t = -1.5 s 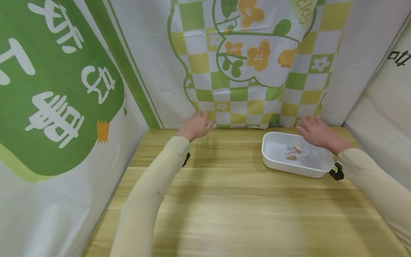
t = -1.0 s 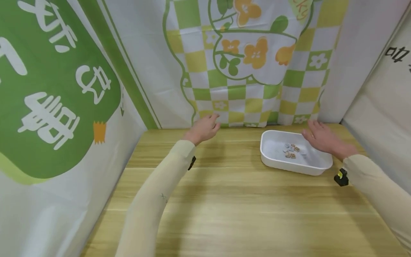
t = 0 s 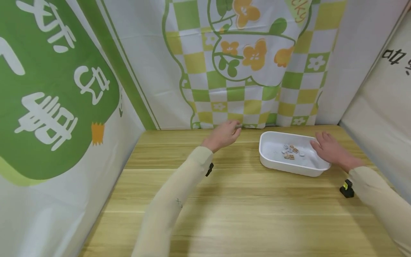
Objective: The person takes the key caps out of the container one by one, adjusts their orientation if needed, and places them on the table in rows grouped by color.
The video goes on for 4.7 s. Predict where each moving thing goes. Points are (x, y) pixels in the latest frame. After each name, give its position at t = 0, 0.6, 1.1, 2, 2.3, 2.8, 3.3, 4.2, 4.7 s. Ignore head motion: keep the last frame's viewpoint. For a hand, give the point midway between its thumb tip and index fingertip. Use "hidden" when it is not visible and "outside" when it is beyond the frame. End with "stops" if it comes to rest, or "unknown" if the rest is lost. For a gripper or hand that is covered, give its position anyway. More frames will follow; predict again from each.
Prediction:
left hand: (234, 126) (243, 131) (253, 135) (273, 143) (278, 144) (285, 147) (290, 151) (296, 153) (296, 154)

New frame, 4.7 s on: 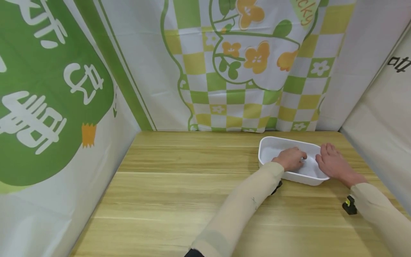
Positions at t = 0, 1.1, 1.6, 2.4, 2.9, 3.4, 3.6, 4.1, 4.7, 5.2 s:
white key cap: (302, 159) hidden hidden (280, 144) (265, 142) (253, 144) (249, 144) (233, 148) (220, 152) (209, 156)
left hand: (296, 161) (294, 159) (293, 153) (275, 145) (261, 143) (248, 143) (245, 145) (229, 149) (215, 152) (205, 156)

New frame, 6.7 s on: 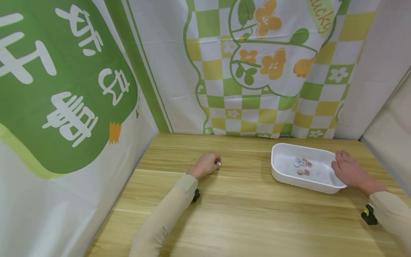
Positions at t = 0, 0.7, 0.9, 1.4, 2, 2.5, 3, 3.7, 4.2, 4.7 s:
left hand: (215, 164) (215, 162) (218, 159) (226, 155) (237, 154) (249, 154) (259, 156) (275, 157) (284, 158) (289, 161)

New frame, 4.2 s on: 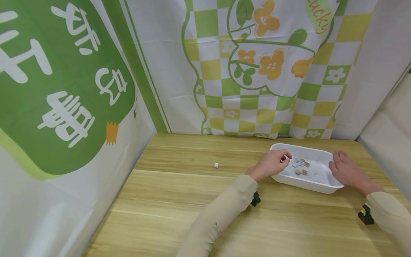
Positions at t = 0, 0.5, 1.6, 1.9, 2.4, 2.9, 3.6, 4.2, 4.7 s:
white key cap: (295, 165) (295, 165) (295, 165) (295, 165) (296, 165) hidden hidden (297, 156) (294, 152)
left hand: (282, 158) (287, 161) (287, 162) (287, 162) (288, 165) (289, 166) (291, 162) (291, 157) (287, 152)

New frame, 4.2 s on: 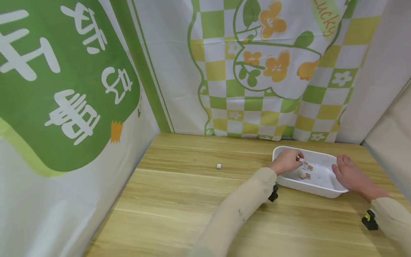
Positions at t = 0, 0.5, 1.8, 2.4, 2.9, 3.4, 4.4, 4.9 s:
white key cap: (301, 159) (298, 154) (273, 153) (260, 157) (251, 160) (243, 162) (231, 166) (228, 167)
left hand: (295, 160) (291, 154) (268, 153) (254, 158) (246, 160) (237, 162) (225, 166) (223, 167)

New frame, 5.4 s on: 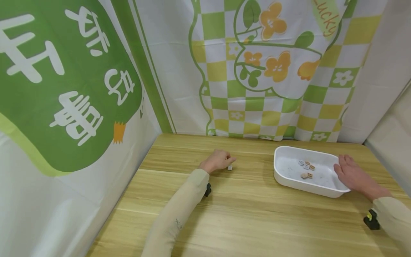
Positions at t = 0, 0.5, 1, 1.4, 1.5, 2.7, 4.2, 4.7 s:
left hand: (226, 161) (233, 156) (242, 156) (251, 156) (253, 156) (290, 159) (302, 166) (298, 168)

